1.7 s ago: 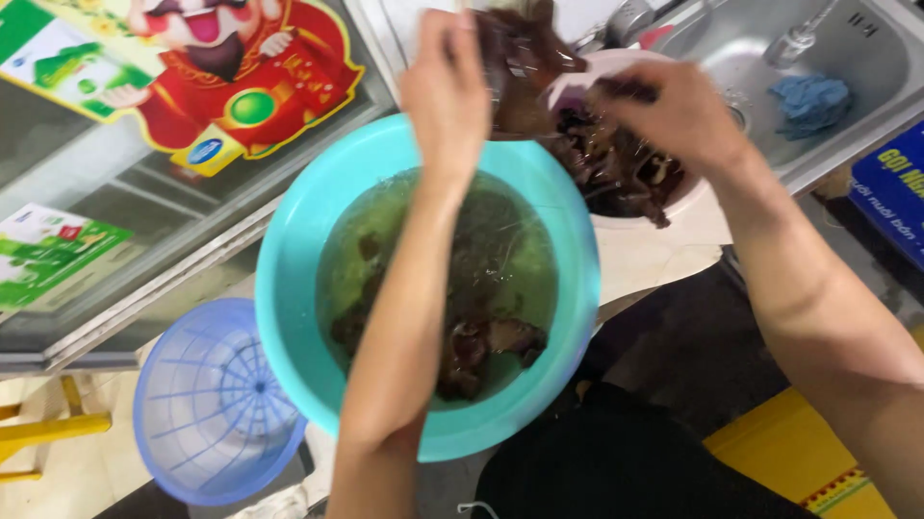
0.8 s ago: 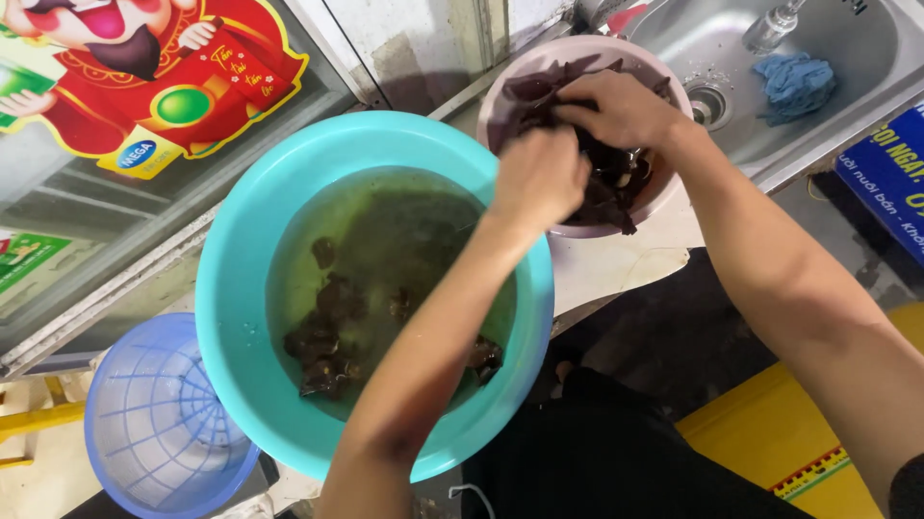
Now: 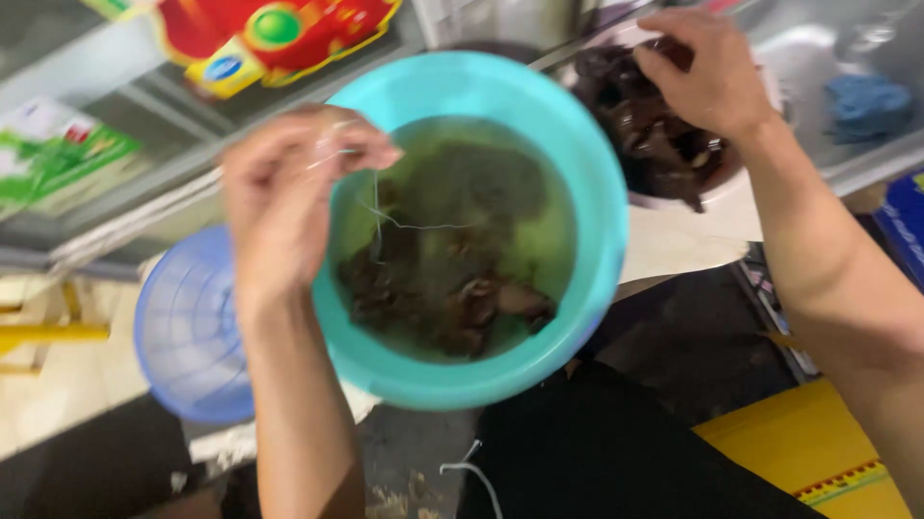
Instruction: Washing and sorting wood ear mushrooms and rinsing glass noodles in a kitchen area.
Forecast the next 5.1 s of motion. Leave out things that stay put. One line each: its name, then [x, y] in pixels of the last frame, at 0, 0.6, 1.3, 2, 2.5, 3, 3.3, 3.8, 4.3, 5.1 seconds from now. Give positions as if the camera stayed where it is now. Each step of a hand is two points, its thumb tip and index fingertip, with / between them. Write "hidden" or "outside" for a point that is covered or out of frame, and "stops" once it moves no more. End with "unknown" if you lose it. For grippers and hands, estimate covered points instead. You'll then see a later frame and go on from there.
large brown wood ear mushroom clump: [488, 310] [489, 303] [516, 186] [571, 120] [544, 131] [668, 69] [652, 108] [637, 160] stops
handful of small wood ear mushroom pieces: [378, 288] [378, 288] [378, 288] [378, 288] [378, 288] [378, 288] [378, 288] [361, 276] [377, 280] [350, 249]
left hand: [341, 137]/[368, 135] [375, 223]/[360, 216] [395, 241]/[424, 256] [492, 237]/[478, 191] [546, 184]/[551, 170] [474, 251]/[469, 228] [470, 274]/[459, 247] [353, 272]/[348, 261] [379, 275]/[366, 258] [361, 183]/[370, 197]
right hand: [630, 64]/[636, 39] [512, 302]/[472, 265] [553, 170]/[507, 140] [637, 89]/[602, 67] [621, 102]/[608, 114] [732, 50]/[718, 36] [675, 139]/[685, 85] [464, 261]/[458, 250] [465, 262]/[447, 237] [494, 236]/[491, 224]

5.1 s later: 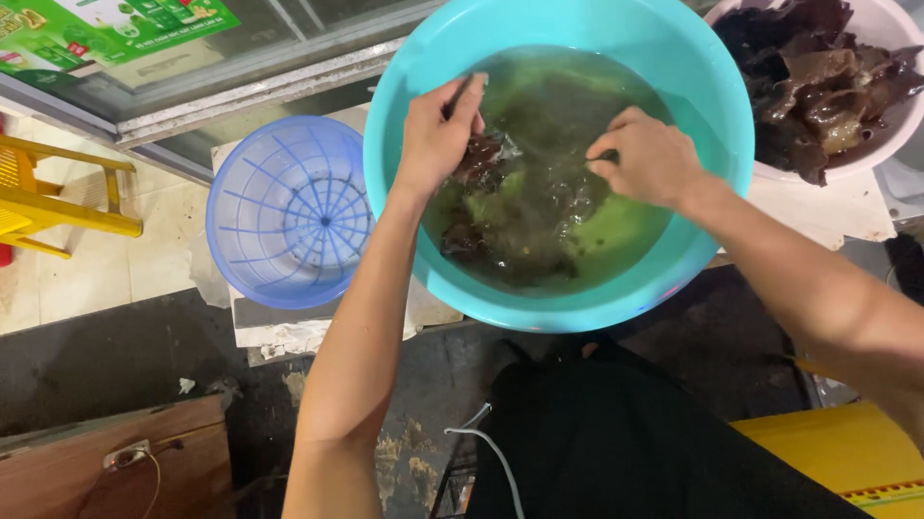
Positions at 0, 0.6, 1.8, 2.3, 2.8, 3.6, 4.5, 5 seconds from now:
handful of small wood ear mushroom pieces: [476, 144] [504, 171] [385, 149] [490, 148] [463, 155] [400, 136] [440, 145] [367, 95]
left hand: [482, 86]/[481, 105] [550, 157]/[540, 152] [392, 98]/[410, 96] [511, 151]/[501, 143] [466, 122]/[478, 145] [395, 109]/[404, 105] [459, 113]/[463, 110] [360, 51]/[386, 49]
right hand: [594, 172]/[591, 160] [579, 156]/[578, 169] [495, 168]/[494, 154] [538, 116]/[529, 109] [619, 163]/[610, 166] [482, 148]/[486, 137] [496, 110]/[476, 93] [529, 175]/[507, 171]

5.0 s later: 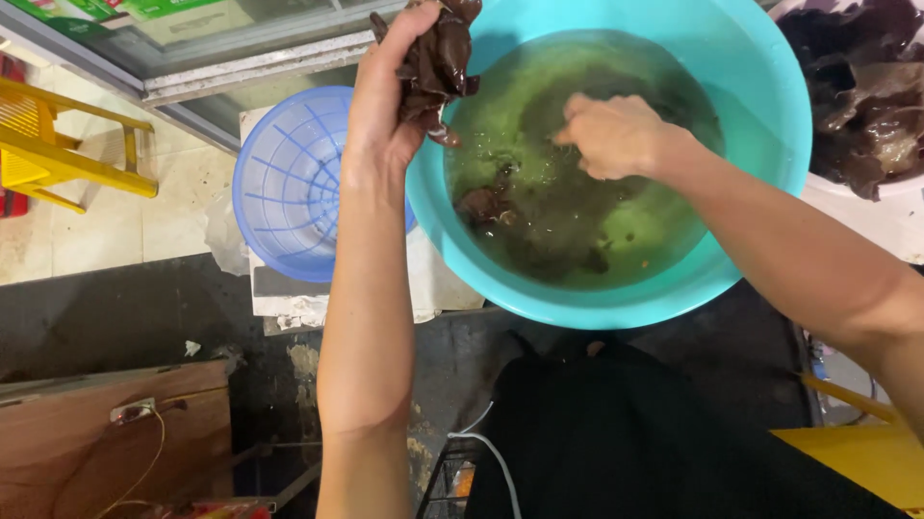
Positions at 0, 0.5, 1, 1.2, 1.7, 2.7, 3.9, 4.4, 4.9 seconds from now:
handful of small wood ear mushroom pieces: [436, 61] [474, 90] [538, 108] [527, 105] [506, 69] [743, 9] [923, 34] stops
left hand: [427, 12]/[451, 13] [468, 48]/[488, 50] [547, 76]/[552, 69] [546, 77]/[547, 76] [507, 39]/[515, 27] outside outside/[894, 6] [527, 181]/[516, 168] [547, 167]/[540, 146]
right hand: [573, 166]/[548, 159] [500, 174]/[499, 160] [572, 65]/[570, 42] [566, 63]/[564, 43] [520, 209]/[509, 198] [841, 40]/outside outside [666, 248]/[661, 246] [702, 190]/[689, 181]

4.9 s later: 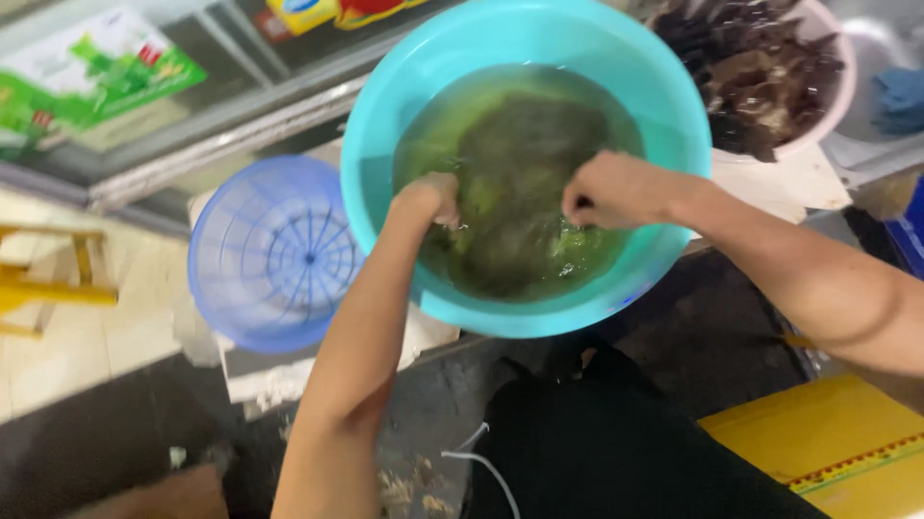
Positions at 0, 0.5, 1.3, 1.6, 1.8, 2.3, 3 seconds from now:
bundle of translucent glass noodles: [523, 166] [523, 166] [523, 166] [523, 166] [523, 166] [514, 215] [502, 222]
left hand: [451, 227]/[442, 209] [589, 169]/[590, 146] [637, 157]/[625, 125] [553, 191]/[549, 186] [484, 241]/[456, 232] [513, 286]/[463, 241] [496, 216]/[509, 221]
right hand: [574, 222]/[564, 216] [680, 115]/[666, 105] [752, 60]/[736, 44] [633, 126]/[607, 116] [531, 183]/[487, 146] [517, 214]/[471, 162] [520, 259]/[490, 196]

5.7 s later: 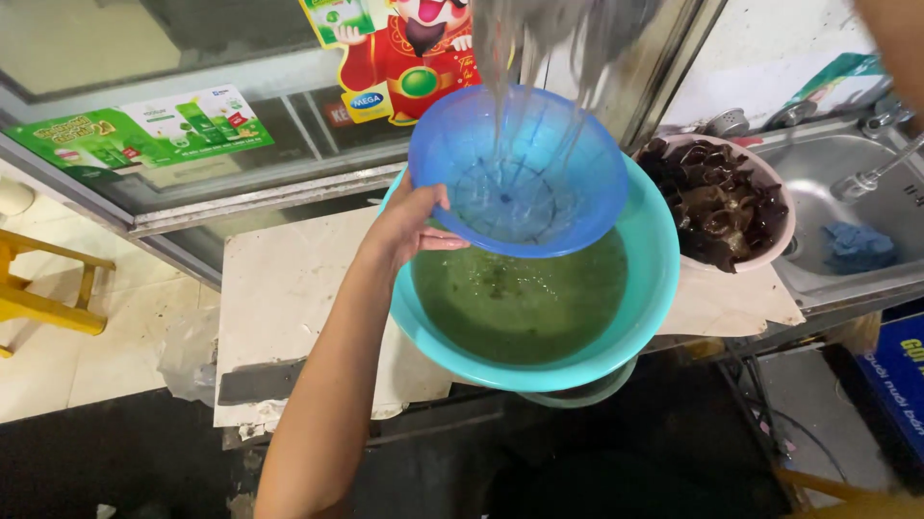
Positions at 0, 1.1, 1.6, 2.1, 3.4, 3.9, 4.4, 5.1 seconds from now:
blue plastic colander: [517, 170] [451, 165] [442, 154] [437, 152] [444, 158] [486, 164] [460, 139] [480, 136]
bundle of translucent glass noodles: hidden [452, 185] [442, 169] [439, 169] [443, 177] [485, 181] [468, 158] [488, 157]
left hand: [445, 204]/[435, 158] [390, 218]/[381, 185] [375, 218]/[364, 175] [369, 214]/[358, 174] [389, 217]/[368, 176] [429, 214]/[413, 175] [394, 193]/[384, 151] [408, 187]/[398, 146]

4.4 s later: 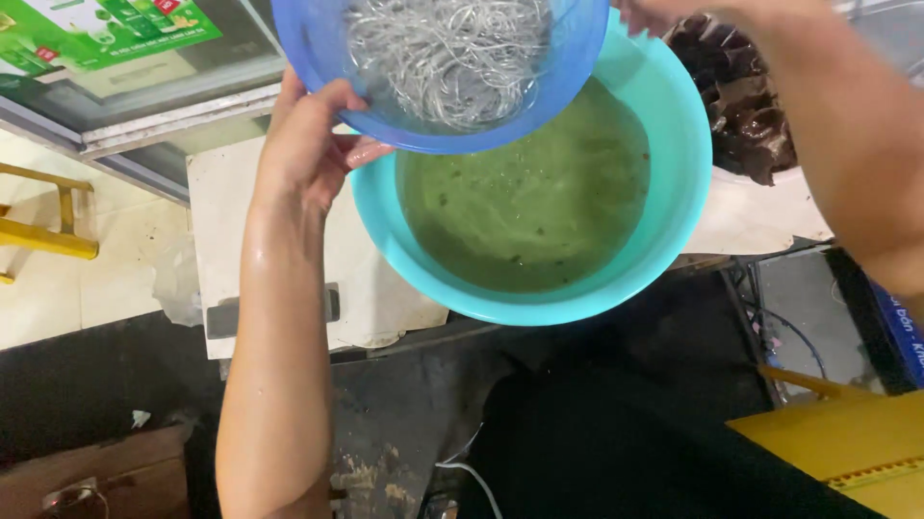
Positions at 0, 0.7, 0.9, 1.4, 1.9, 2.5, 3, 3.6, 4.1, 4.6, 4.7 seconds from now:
blue plastic colander: [440, 22] [467, 16] [491, 15] [470, 20] [480, 28] [482, 33] [486, 36] [514, 40] [517, 47] [502, 44] [505, 44]
bundle of translucent glass noodles: [450, 50] [475, 48] [492, 48] [477, 46] [484, 56] [490, 61] [493, 62] [518, 68] stops
left hand: [355, 104]/[339, 43] [370, 97]/[354, 36] [388, 97]/[372, 45] [373, 108]/[360, 34] [388, 116]/[374, 46] [394, 114]/[378, 45] [394, 113]/[383, 45] [417, 109]/[409, 47] [420, 116]/[413, 49] [405, 119]/[398, 53] [408, 121]/[401, 56]
right hand: [608, 21]/[590, 28] [523, 175]/[532, 155] [497, 199]/[497, 177] [563, 238]/[547, 229] [631, 223]/[634, 219] [662, 185]/[659, 185] [625, 221]/[641, 206] [708, 251]/[667, 237] [704, 235]/[674, 217] [707, 230]/[686, 220] [693, 222]/[681, 216]

